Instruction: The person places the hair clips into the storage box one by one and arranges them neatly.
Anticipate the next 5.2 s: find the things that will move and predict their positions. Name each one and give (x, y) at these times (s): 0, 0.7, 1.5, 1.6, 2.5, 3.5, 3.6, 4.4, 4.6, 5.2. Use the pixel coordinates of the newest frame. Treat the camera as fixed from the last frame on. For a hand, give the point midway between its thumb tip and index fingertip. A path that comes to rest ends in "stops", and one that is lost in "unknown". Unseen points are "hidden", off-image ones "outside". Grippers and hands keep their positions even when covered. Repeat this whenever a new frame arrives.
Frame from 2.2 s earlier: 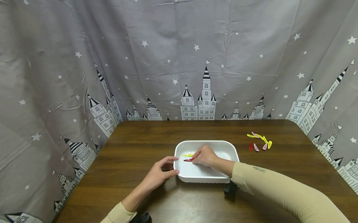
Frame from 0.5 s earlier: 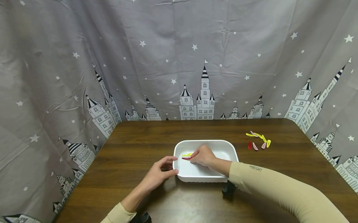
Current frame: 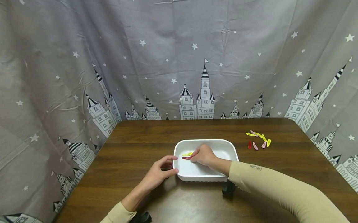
right hand: (184, 160) (184, 160) (185, 157) (185, 158) (198, 146) (223, 133) (225, 132) (241, 130) (244, 130) (254, 131)

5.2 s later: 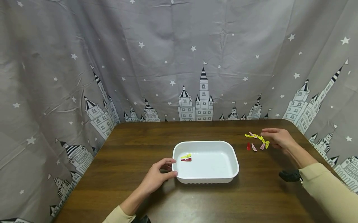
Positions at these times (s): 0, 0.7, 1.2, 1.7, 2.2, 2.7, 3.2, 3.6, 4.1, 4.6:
right hand: (253, 132) (258, 136) (259, 139) (258, 142) (259, 142) (260, 143) (262, 145) stops

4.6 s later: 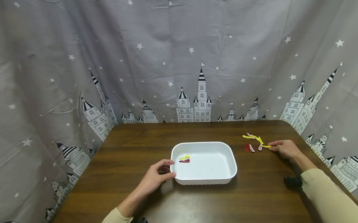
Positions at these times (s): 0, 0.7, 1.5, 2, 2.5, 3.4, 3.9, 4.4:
yellow hair clip: (267, 146) (267, 145) (269, 141) (260, 136) (247, 134) (224, 139) (208, 146) (197, 153)
right hand: (261, 147) (262, 146) (265, 142) (256, 136) (243, 135) (221, 139) (205, 146) (193, 153)

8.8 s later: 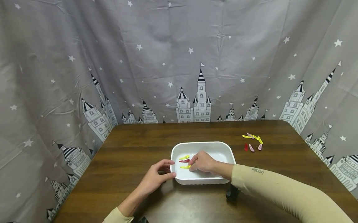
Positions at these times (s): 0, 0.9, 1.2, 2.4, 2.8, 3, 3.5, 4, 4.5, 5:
right hand: (183, 168) (183, 167) (182, 166) (187, 159) (196, 150) (200, 145) (217, 134) (230, 128) (242, 126) (250, 130)

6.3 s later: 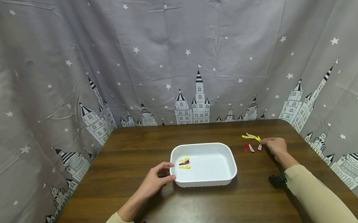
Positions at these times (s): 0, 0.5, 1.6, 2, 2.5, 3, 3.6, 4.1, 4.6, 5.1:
yellow hair clip: (260, 140) (259, 139) (261, 140) (260, 141) (261, 140) (261, 140) (261, 139) (256, 137) (247, 136) (239, 135)
right hand: (253, 141) (254, 143) (256, 142) (256, 141) (256, 142) (256, 141) (257, 140) (252, 138) (244, 136) (235, 136)

